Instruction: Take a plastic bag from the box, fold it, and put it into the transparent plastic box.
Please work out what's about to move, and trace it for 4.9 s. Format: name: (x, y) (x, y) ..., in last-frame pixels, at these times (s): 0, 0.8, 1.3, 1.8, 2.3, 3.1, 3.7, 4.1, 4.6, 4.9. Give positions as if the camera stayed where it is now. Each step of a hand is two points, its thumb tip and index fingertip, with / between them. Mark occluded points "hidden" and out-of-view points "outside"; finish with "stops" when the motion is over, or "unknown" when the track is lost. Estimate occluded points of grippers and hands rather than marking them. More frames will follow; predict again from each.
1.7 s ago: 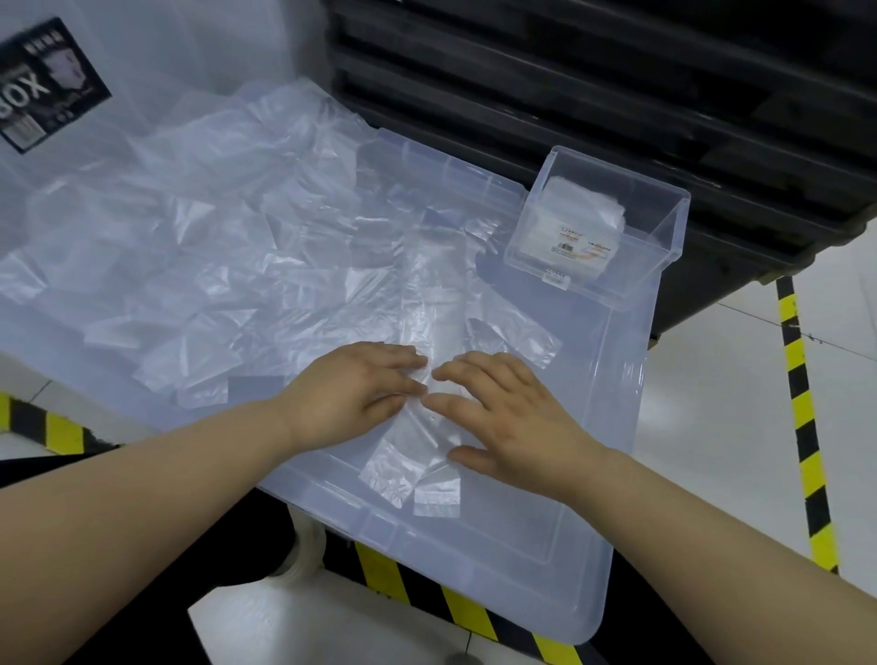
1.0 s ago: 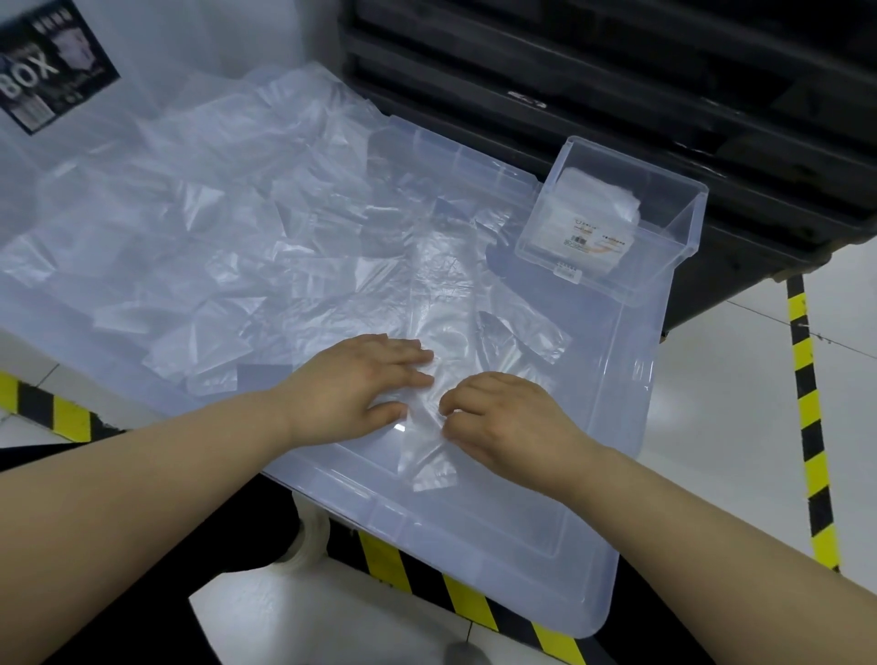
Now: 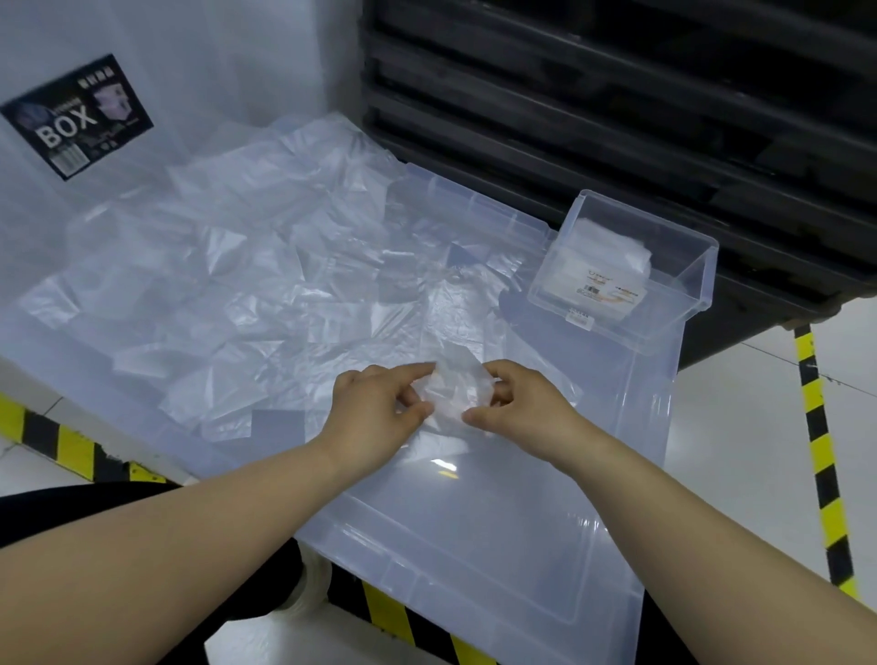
thin translucent plastic bag: (455, 359) (459, 362) (454, 355) (457, 356) (454, 383) (455, 382) (458, 388) (445, 376) (459, 377) (449, 378)
left hand: (429, 384)/(438, 345) (447, 424)/(424, 409) (445, 418)/(421, 396) (439, 421)/(437, 387) (422, 446)/(433, 421) (436, 463)/(451, 394) (427, 381)/(408, 414) (434, 376)/(411, 320) (451, 385)/(440, 344) (446, 374)/(446, 322)
right hand: (457, 412)/(461, 380) (453, 390)/(464, 361) (464, 458)/(467, 424) (480, 407)/(466, 411) (483, 437)/(471, 438) (482, 428)/(481, 432) (473, 391)/(481, 404) (473, 360)/(484, 386) (474, 358)/(486, 341) (452, 390)/(455, 376)

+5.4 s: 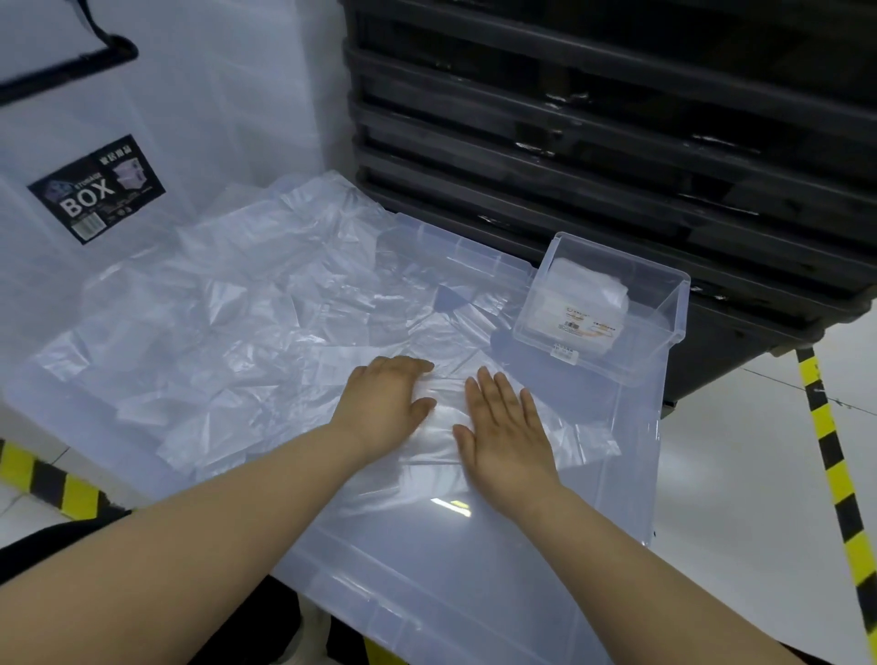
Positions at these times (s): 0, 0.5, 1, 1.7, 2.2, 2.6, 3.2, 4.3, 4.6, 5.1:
thin translucent plastic bag: (441, 415) (444, 415) (449, 418) (557, 321) (618, 267) (583, 282) (583, 286) (574, 288) (587, 292) (587, 292)
thin translucent plastic bag: hidden (469, 440) (469, 440) (469, 440) (469, 440) (469, 440) (469, 440) (469, 440) (469, 440) (411, 422)
left hand: (437, 391)/(435, 349) (448, 386)/(442, 376) (449, 375)/(441, 373) (492, 294)/(500, 262) (531, 314)/(545, 268) (532, 318)/(547, 270) (537, 322)/(549, 270) (531, 330)/(537, 272) (443, 428)/(449, 393) (357, 521)/(359, 515)
right hand: (468, 428)/(467, 359) (470, 425)/(466, 358) (464, 402)/(488, 346) (579, 332)/(578, 332) (641, 267)/(635, 263) (595, 283)/(605, 277) (608, 280)/(615, 294) (571, 243)/(564, 236) (484, 435)/(473, 392) (536, 524)/(513, 484)

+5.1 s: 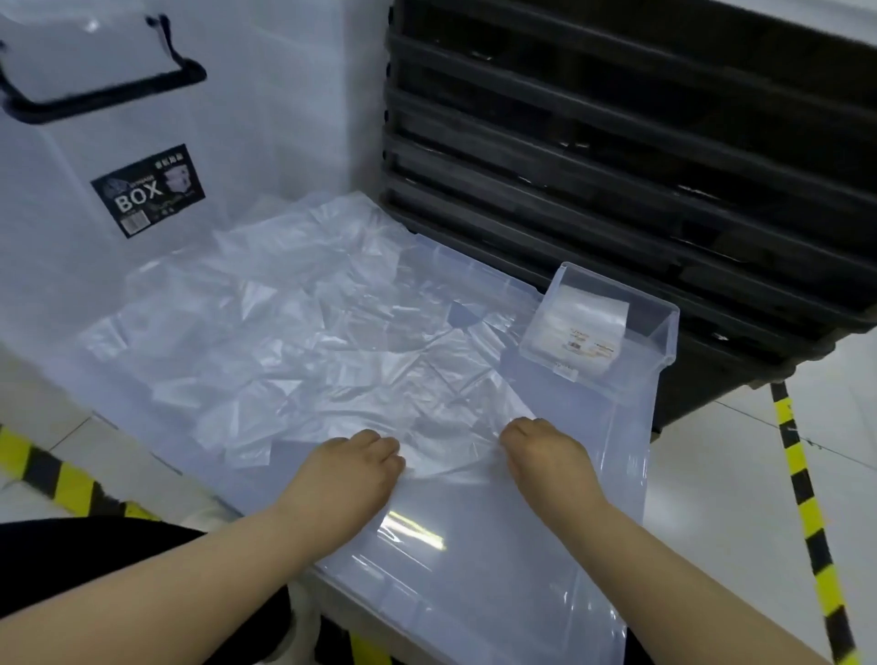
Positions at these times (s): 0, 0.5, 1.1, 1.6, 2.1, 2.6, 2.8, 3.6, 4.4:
thin translucent plastic bag: (432, 418) (417, 428) (426, 440) (426, 440) (434, 448) (442, 455) (441, 450) (440, 436) (448, 433)
left hand: (371, 512)/(374, 505) (410, 499)/(397, 518) (423, 541)/(437, 484) (356, 493)/(337, 495) (351, 540)/(351, 521) (361, 440)/(350, 453) (341, 396)/(335, 381) (414, 482)/(428, 407) (382, 449)/(389, 446)
right hand: (535, 525)/(516, 485) (481, 485)/(475, 479) (461, 479)/(448, 482) (525, 447)/(490, 437) (488, 487)/(473, 486) (546, 456)/(539, 469) (543, 453)/(542, 469) (452, 454)/(465, 428) (519, 426)/(488, 406)

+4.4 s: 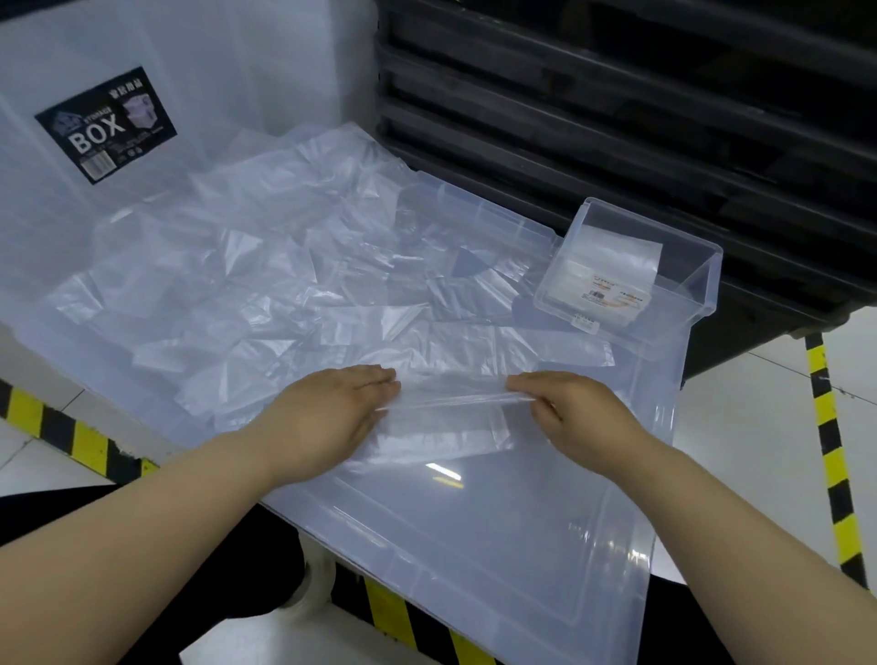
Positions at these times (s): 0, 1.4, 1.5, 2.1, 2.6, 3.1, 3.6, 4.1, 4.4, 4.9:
left hand: (380, 414)/(390, 409) (412, 454)/(423, 361) (406, 455)/(420, 359) (404, 449)/(415, 360) (437, 429)/(413, 362) (402, 449)/(412, 360) stops
right hand: (532, 387)/(498, 365) (581, 379)/(574, 353) (603, 368)/(597, 344) (592, 366)/(582, 349) (436, 424)/(451, 425) (556, 395)/(556, 363) (569, 377)/(559, 373) (559, 340)/(533, 352) (583, 364)/(580, 338) (445, 443)/(452, 362)

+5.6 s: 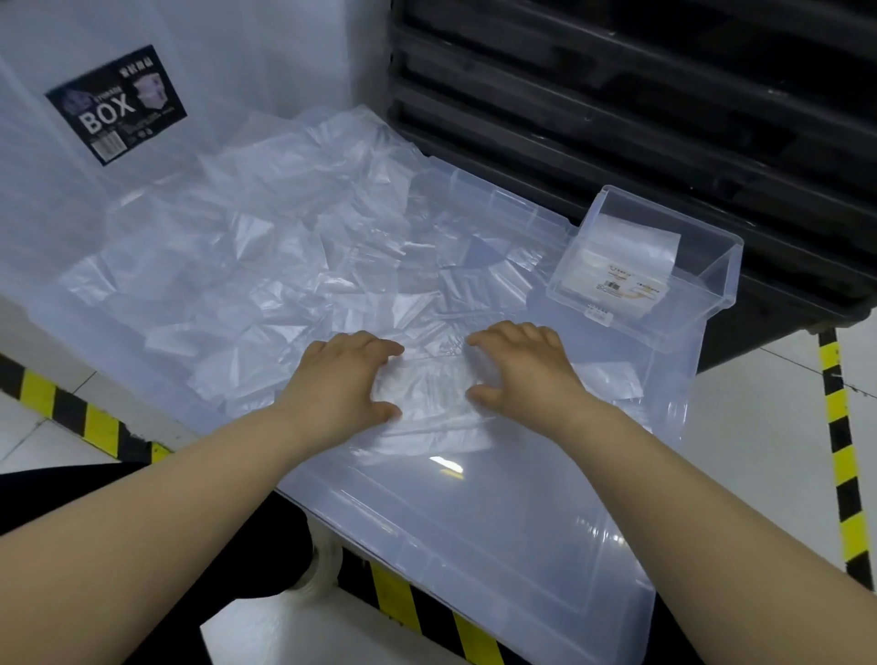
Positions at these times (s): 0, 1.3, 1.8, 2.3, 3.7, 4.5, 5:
thin translucent plastic bag: (438, 385) (472, 380) (477, 381) (473, 375) (476, 360) (486, 357) (484, 359)
left hand: (408, 395)/(411, 330) (396, 422)/(433, 369) (430, 428)/(438, 406) (434, 424)/(441, 399) (450, 391)/(445, 340) (470, 433)/(458, 400) (469, 433)/(441, 390)
right hand: (460, 375)/(454, 324) (476, 355)/(466, 359) (531, 397)/(524, 362) (462, 456)/(466, 476) (474, 400)/(478, 397) (492, 400)/(491, 356) (473, 427)/(473, 432)

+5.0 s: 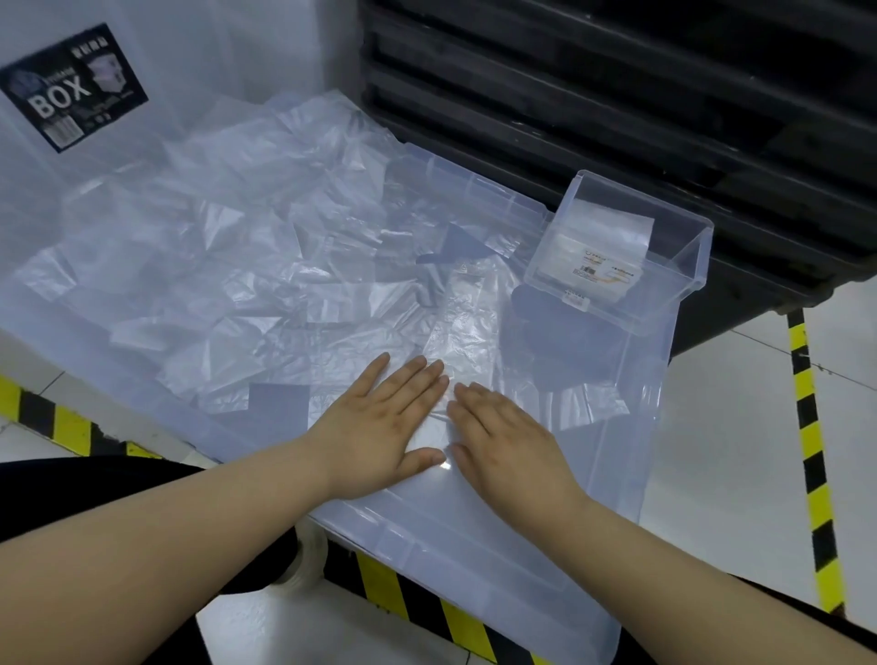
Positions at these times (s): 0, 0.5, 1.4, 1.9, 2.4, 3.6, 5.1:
thin translucent plastic bag: (462, 346) (464, 345) (440, 363) (437, 359) (426, 364) (444, 349) (606, 227)
left hand: (448, 419)/(420, 378) (455, 400)/(468, 344) (417, 354)/(412, 366) (419, 384)/(413, 360) (432, 363)/(425, 307) (440, 328)/(435, 327) (561, 264)/(559, 209)
right hand: (452, 414)/(453, 419) (486, 396)/(464, 395) (467, 356)/(465, 374) (456, 347)/(467, 367) (427, 360)/(424, 329) (453, 353)/(481, 291) (636, 229)/(637, 220)

